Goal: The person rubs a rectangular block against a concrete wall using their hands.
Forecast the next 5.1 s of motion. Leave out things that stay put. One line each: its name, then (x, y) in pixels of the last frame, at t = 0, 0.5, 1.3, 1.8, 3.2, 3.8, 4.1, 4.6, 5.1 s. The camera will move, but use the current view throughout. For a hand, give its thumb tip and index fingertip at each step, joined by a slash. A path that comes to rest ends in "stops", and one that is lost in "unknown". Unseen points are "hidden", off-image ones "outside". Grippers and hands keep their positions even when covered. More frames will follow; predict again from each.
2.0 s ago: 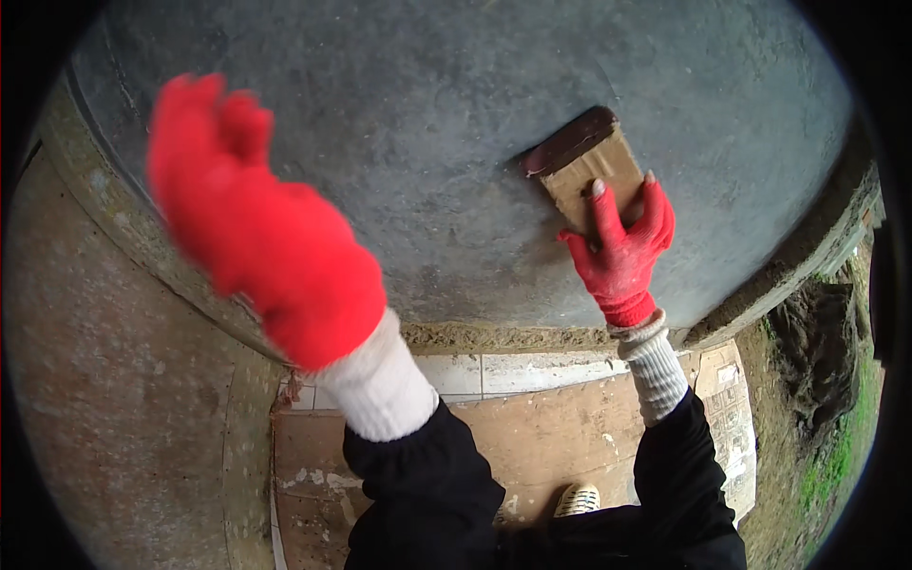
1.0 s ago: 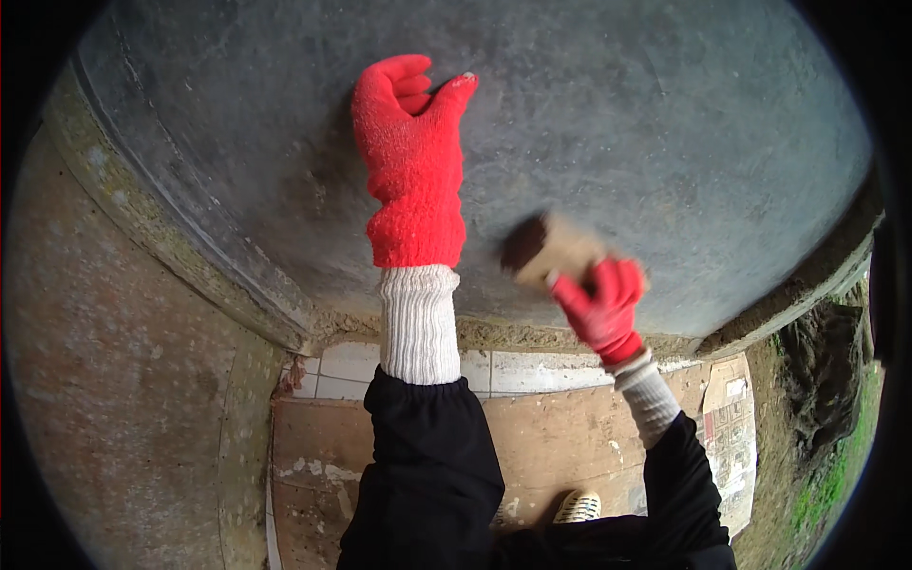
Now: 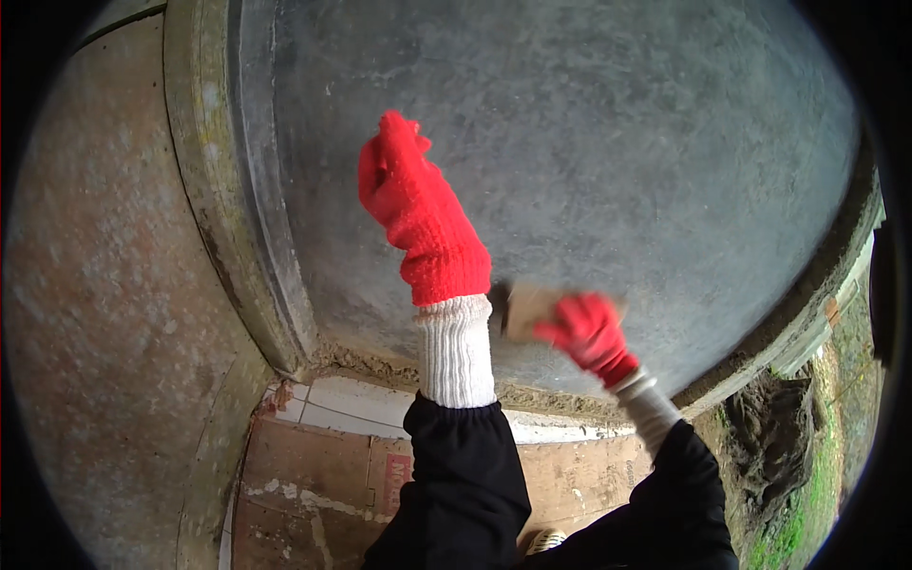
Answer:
wooden sanding block: (560, 313) (551, 341) (565, 262) (514, 332) (568, 199) (579, 96) (526, 254) (543, 228) (557, 111)
left hand: (384, 113)/(399, 121) (310, 105)/(329, 105) (299, 94)/(318, 94) unknown
right hand: (550, 317)/(545, 294) (547, 335)/(536, 326) (554, 296)/(567, 264) (513, 340)/(498, 328) (530, 241)/(562, 195) (549, 145)/(576, 77) (508, 287)/(479, 255) (555, 268)/(566, 217) (620, 286)/(652, 250)

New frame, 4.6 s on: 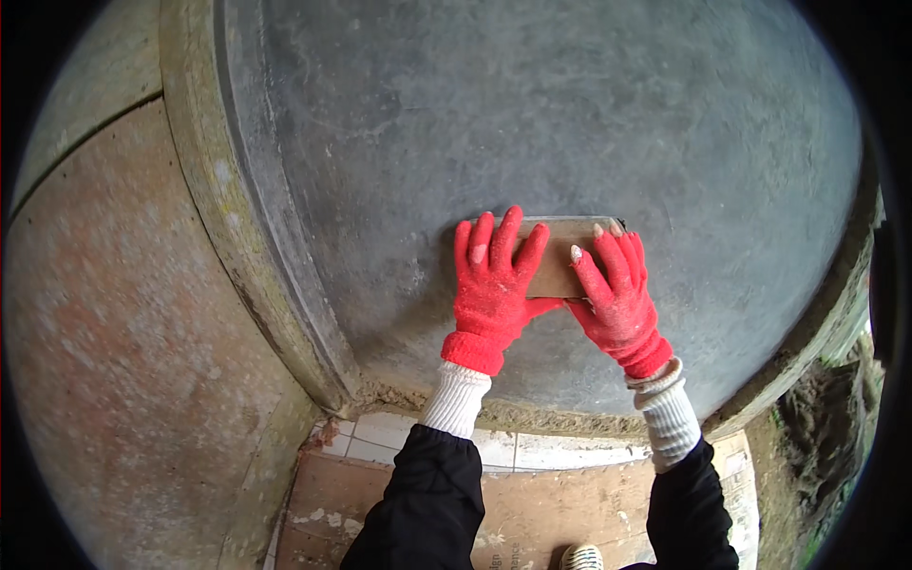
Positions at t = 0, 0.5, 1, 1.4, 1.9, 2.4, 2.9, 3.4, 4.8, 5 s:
wooden sanding block: (559, 258) (549, 138) (537, 222) (493, 275) (483, 314) (473, 352) (462, 368) (449, 368) (463, 171) (485, 200)
left hand: (554, 293)/(540, 222) (577, 176)/(538, 113) (563, 256)/(524, 209) (526, 298)/(467, 268) (519, 329)/(455, 311) (506, 358)/(445, 348) (492, 374)/(433, 366) (478, 379)/(425, 365) (513, 191)/(451, 154) (526, 226)/(464, 178)
right hand: (578, 295)/(577, 245) (648, 305)/(674, 263) (672, 313)/(691, 283) (665, 315)/(677, 285) (656, 316)/(670, 287) (648, 320)/(661, 290) (641, 327)/(650, 297) (643, 325)/(657, 300) (585, 209)/(571, 159) (616, 246)/(614, 206)

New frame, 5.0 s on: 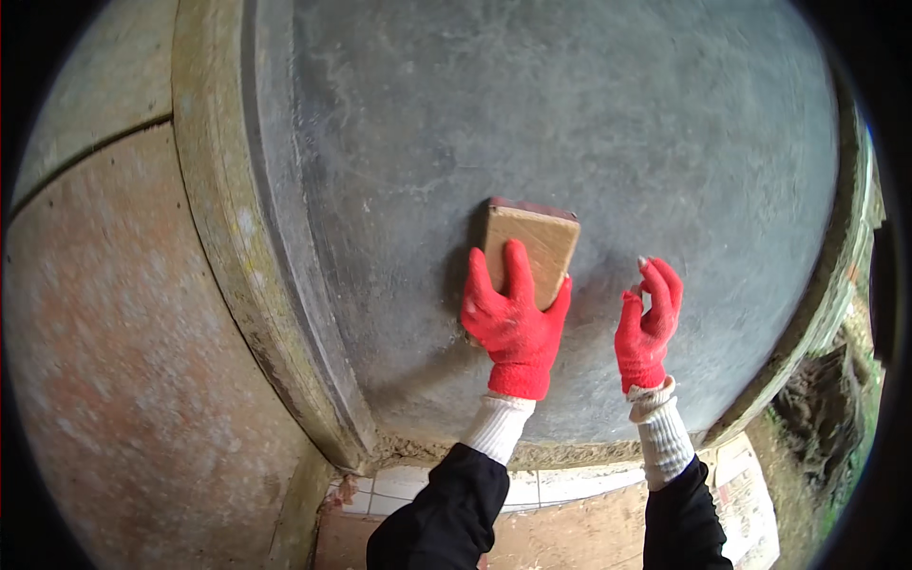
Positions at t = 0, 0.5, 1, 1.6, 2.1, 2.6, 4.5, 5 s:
wooden sanding block: (527, 256) (486, 295) (518, 253) (498, 327) (479, 276) (463, 293) (395, 290) (385, 279)
left hand: (562, 279)/(511, 236) (515, 314)/(484, 278) (547, 274)/(520, 234) (526, 337)/(490, 314) (511, 295)/(465, 261) (500, 321)/(440, 294) (440, 313)/(358, 298) (422, 292)/(338, 278)
right hand: (640, 291)/(641, 256) (658, 281)/(674, 259) (643, 290)/(660, 264) (650, 293)/(661, 266) (651, 293)/(660, 270) (660, 288)/(666, 262) (664, 292)/(664, 272) (664, 293)/(662, 272)

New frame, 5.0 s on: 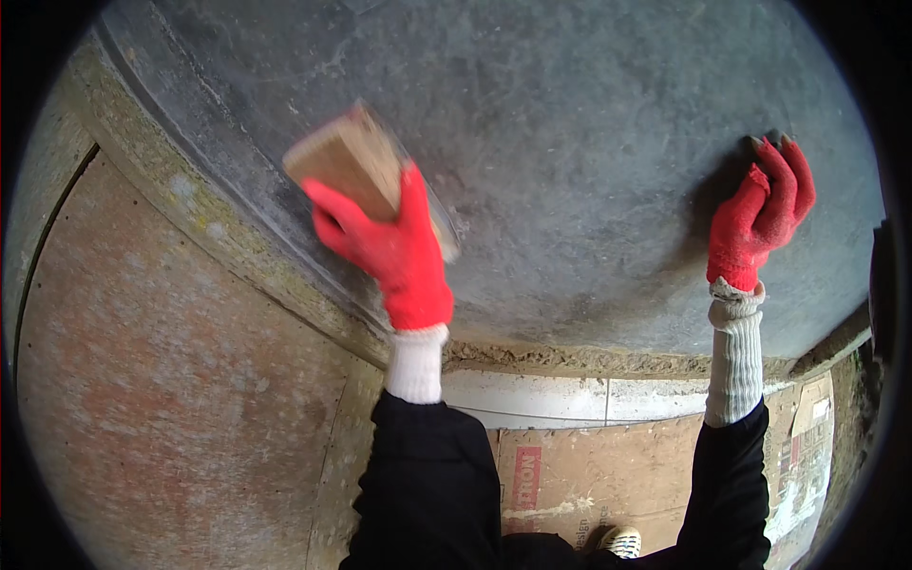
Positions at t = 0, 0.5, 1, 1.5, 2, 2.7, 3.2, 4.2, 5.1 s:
wooden sanding block: (366, 178) (410, 219) (423, 256) (430, 233) (401, 161) (429, 214) (423, 172) (307, 11) (303, 87)
left hand: (417, 181)/(313, 193) (468, 217)/(365, 212) (470, 246)/(383, 236) (471, 220)/(377, 207) (461, 167)/(354, 150) (472, 205)/(378, 181) (475, 160)/(369, 141) (215, 223)/(220, 184) (108, 256)/(118, 218)
right hand: (762, 169)/(756, 136) (754, 174)/(753, 141) (738, 167)/(742, 138) (732, 166)/(739, 138) (724, 170)/(732, 140) (717, 167)/(731, 138) (680, 164)/(707, 133) (367, 76)/(283, 30) (354, 106)/(268, 91)

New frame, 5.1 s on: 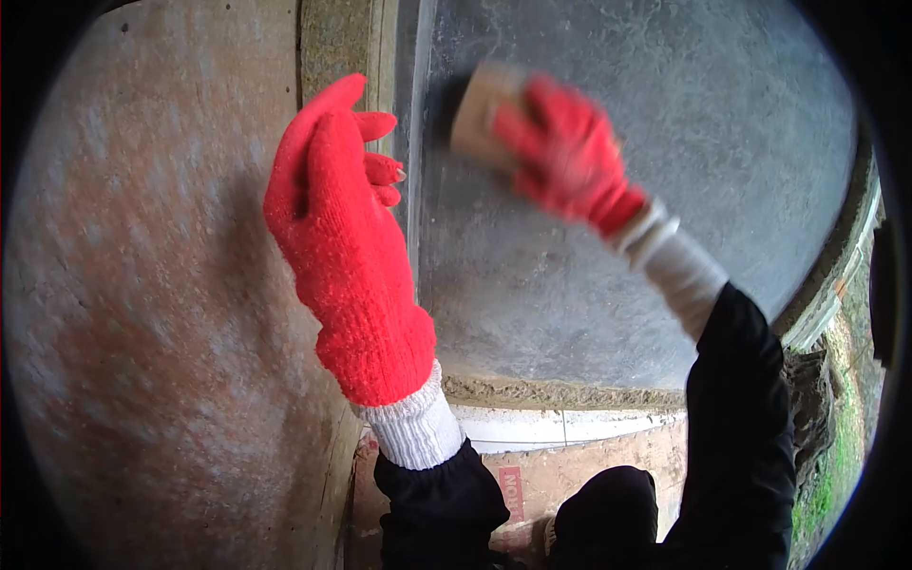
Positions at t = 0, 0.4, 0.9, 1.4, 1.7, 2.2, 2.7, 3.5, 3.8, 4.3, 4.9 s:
wooden sanding block: (510, 125) (497, 310) (493, 269) (522, 215) (483, 314) (490, 344) (482, 356) (497, 233) (470, 356) (479, 358) (485, 330)
left hand: (332, 111)/(353, 85) (335, 95)/(353, 72) (340, 141)/(360, 115) (412, 143)/(423, 114) (420, 147)/(432, 109) (453, 136)/(460, 109) (467, 135)/(459, 116) (415, 149)/(419, 131) (438, 149)/(443, 126) (440, 141)/(443, 118) (444, 142)/(443, 122)
right hand: (524, 158)/(498, 111) (491, 309)/(474, 290) (496, 290)/(473, 271) (517, 268)/(507, 228) (490, 326)/(469, 310) (490, 348)/(476, 332) (485, 361)/(463, 353) (492, 292)/(479, 258) (476, 362)/(455, 350) (480, 357)/(461, 347) (490, 340)/(467, 328)

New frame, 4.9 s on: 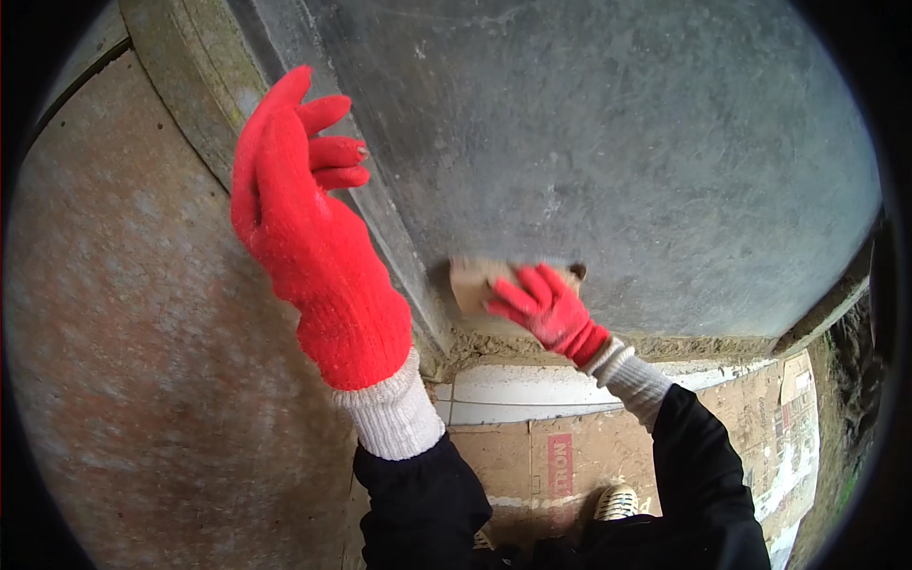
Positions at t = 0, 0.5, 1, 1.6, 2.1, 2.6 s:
wooden sanding block: (507, 288) (613, 140) (782, 212) (796, 164) (838, 247) (831, 271)
left hand: (275, 105)/(300, 74) (334, 121)/(353, 93) (477, 136)/(477, 114) (517, 161)/(477, 135) (712, 99)/(708, 54) (788, 112)/(803, 93)
right hand: (517, 297)/(483, 289) (601, 205)/(615, 167) (729, 221)/(777, 210) (749, 176)/(796, 164) (822, 224)/(842, 244) (815, 250)/(836, 263)

